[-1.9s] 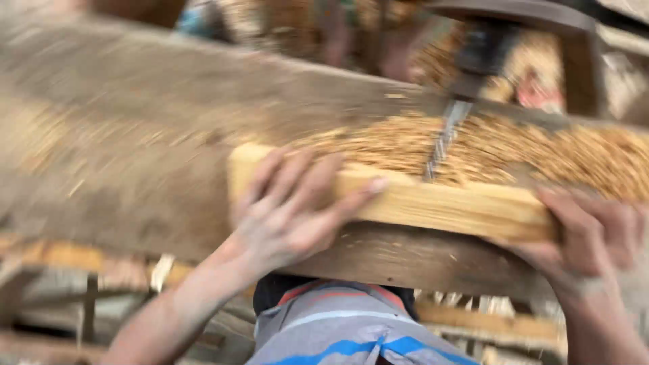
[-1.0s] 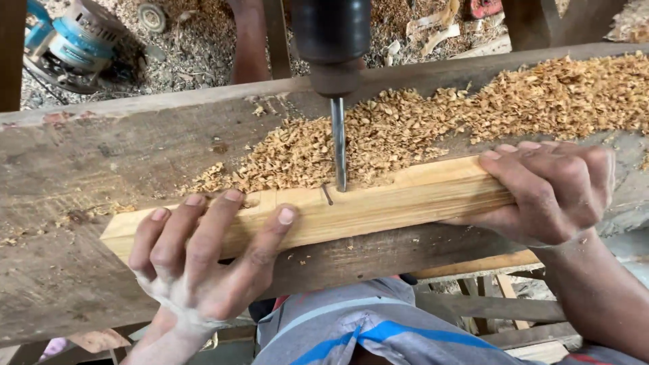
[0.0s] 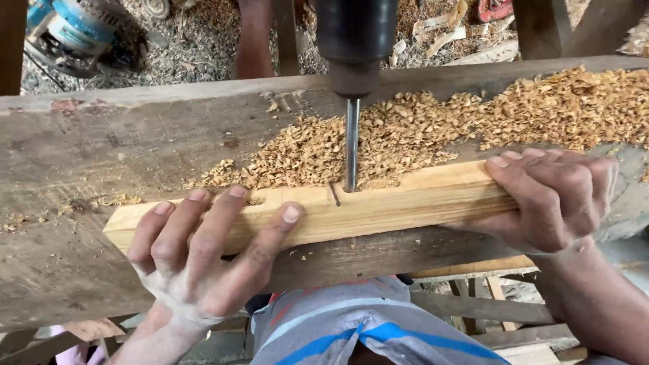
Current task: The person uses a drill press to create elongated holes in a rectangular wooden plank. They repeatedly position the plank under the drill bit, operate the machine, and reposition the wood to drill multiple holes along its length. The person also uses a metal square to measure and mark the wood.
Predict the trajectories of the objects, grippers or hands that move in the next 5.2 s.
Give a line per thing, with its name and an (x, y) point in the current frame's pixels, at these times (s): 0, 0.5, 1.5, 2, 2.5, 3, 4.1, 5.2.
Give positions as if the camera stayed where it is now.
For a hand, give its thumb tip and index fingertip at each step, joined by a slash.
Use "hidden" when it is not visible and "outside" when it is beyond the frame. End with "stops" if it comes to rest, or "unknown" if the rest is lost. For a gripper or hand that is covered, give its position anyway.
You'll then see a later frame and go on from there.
light wooden plank with slots: (330, 209) (308, 215) (290, 242) (308, 313) (310, 320) (300, 300) outside outside
left hand: (268, 236)/(291, 209) (235, 225)/(242, 218) (271, 274)/(232, 245) (251, 319)/(256, 331) (267, 323)/(260, 339) outside outside outside
right hand: (465, 215)/(493, 166) (396, 226)/(451, 169) (408, 253)/(443, 194) (440, 303)/(437, 327) (430, 316)/(438, 323) (394, 359)/(437, 344) outside outside

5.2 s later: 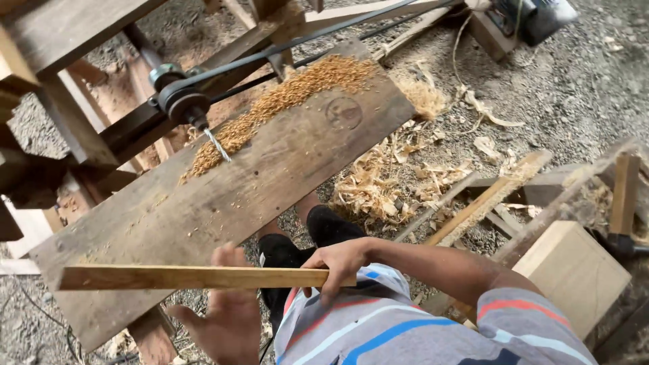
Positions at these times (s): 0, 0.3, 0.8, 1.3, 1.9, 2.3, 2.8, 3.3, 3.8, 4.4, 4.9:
light wooden plank with slots: (203, 278) (216, 302) outside outside (212, 235) (193, 239) (205, 227) (244, 215) (200, 236) (183, 210) (196, 227)
left hand: (168, 315)/(218, 255) (169, 338)/(200, 277) outside outside (239, 244)/(199, 223) (208, 240)/(177, 222) (220, 220)/(212, 211) (235, 207)/(227, 191) (215, 221)/(217, 213) (204, 201)/(197, 193) (220, 216)/(156, 204)
right hand: (327, 301)/(309, 292) (312, 305)/(297, 286) (279, 341)/(269, 323) (274, 335)/(249, 314) (278, 214)/(259, 190) (268, 201)/(250, 171) (269, 191)/(263, 175) (298, 180)/(291, 162) (278, 188)/(268, 180) (255, 170)/(250, 155) (264, 190)/(259, 158)

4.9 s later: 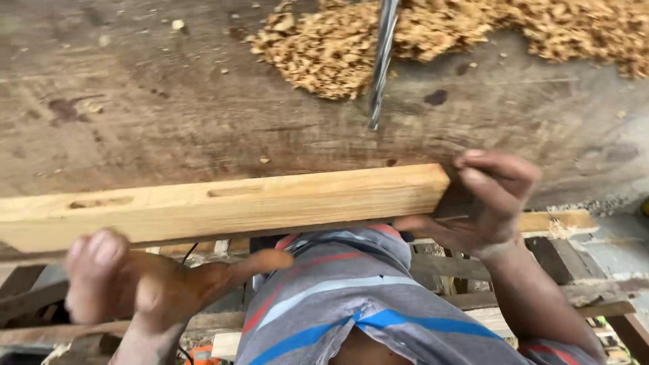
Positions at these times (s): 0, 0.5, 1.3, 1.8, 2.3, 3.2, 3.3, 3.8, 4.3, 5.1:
light wooden plank with slots: (218, 208) (229, 175) (225, 155) (218, 151) (220, 148) (217, 139) (215, 138) (205, 173) (276, 210) (265, 173)
left hand: (293, 243)/(149, 275) (239, 148)/(242, 147) (221, 121)/(228, 127) (221, 122)/(226, 122) (234, 149)/(226, 120) (241, 136)/(219, 103) (246, 143)/(218, 99) (237, 168)/(223, 140) (286, 238)/(250, 187) (292, 197)/(268, 149)
right hand: (401, 221)/(462, 176) (429, 180)/(440, 145) (463, 144)/(447, 118) (461, 146)/(445, 121) (461, 150)/(443, 118) (467, 122)/(450, 101) (465, 120)/(451, 99) (451, 154)/(448, 126) (425, 237)/(491, 171) (424, 191)/(455, 133)

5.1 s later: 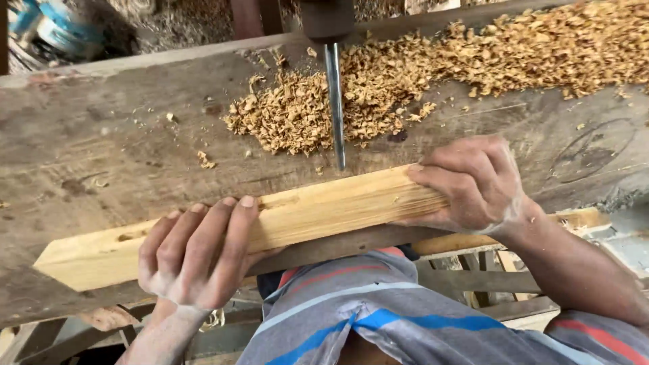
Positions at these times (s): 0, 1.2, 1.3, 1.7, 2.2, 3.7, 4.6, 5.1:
light wooden plank with slots: (248, 225) (240, 255) (233, 252) (215, 232) (205, 222) (197, 209) (211, 224) (204, 219)
left hand: (273, 246)/(249, 205) (259, 272)/(207, 255) (245, 272)/(202, 246) (237, 248)/(207, 203) (229, 196)/(223, 192) (216, 172)/(212, 177) (225, 201)/(216, 202) (220, 190)/(211, 197)
right hand: (397, 223)/(416, 170) (378, 240)/(398, 195) (374, 242)/(397, 187) (379, 217)/(394, 167) (375, 212)/(394, 153) (364, 197)/(396, 131) (379, 222)/(402, 161) (379, 212)/(399, 153)

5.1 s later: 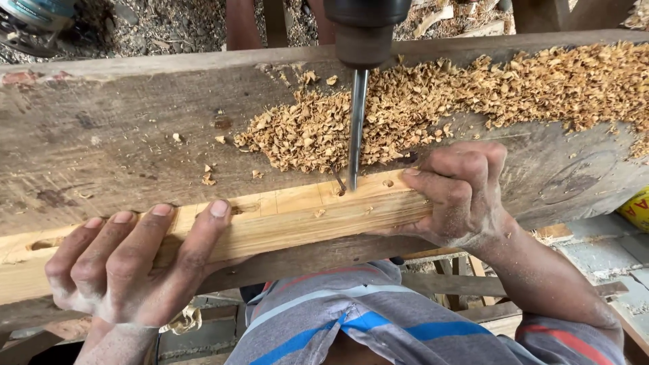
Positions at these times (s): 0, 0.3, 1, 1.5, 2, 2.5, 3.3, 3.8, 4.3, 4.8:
light wooden plank with slots: (208, 235) (205, 236) (201, 229) (204, 227) (206, 224) (215, 231) (220, 223) stops
left hand: (224, 202)/(215, 210) (219, 199)/(214, 206) (220, 190)/(213, 195) (221, 179)/(195, 196) (214, 194)/(205, 193) (223, 210)/(219, 210) (236, 212)/(216, 201) (242, 220)/(206, 199) (233, 198)/(225, 201) (230, 216)/(215, 201)
right hand: (391, 232)/(414, 172) (395, 230)/(413, 171) (405, 222)/(416, 161) (414, 215)/(416, 159) (388, 219)/(419, 156) (387, 234)/(412, 178) (383, 227)/(420, 168) (389, 221)/(426, 164) (399, 226)/(423, 171) (389, 224)/(425, 172)

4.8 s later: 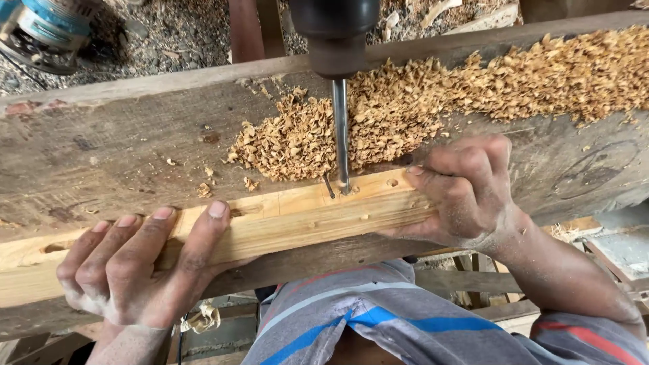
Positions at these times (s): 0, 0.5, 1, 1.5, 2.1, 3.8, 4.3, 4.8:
light wooden plank with slots: (218, 235) (214, 237) (208, 235) (211, 237) (252, 334) hidden outside outside
left hand: (231, 226)/(214, 213) (230, 206)/(216, 207) (247, 239)/(208, 204) (248, 251)/(208, 207) (245, 350)/outside unknown
right hand: (386, 232)/(421, 178) (391, 233)/(424, 183) (387, 232)/(421, 174) (379, 236)/(416, 172) (377, 316)/(428, 308) (500, 362)/(486, 364) outside unknown

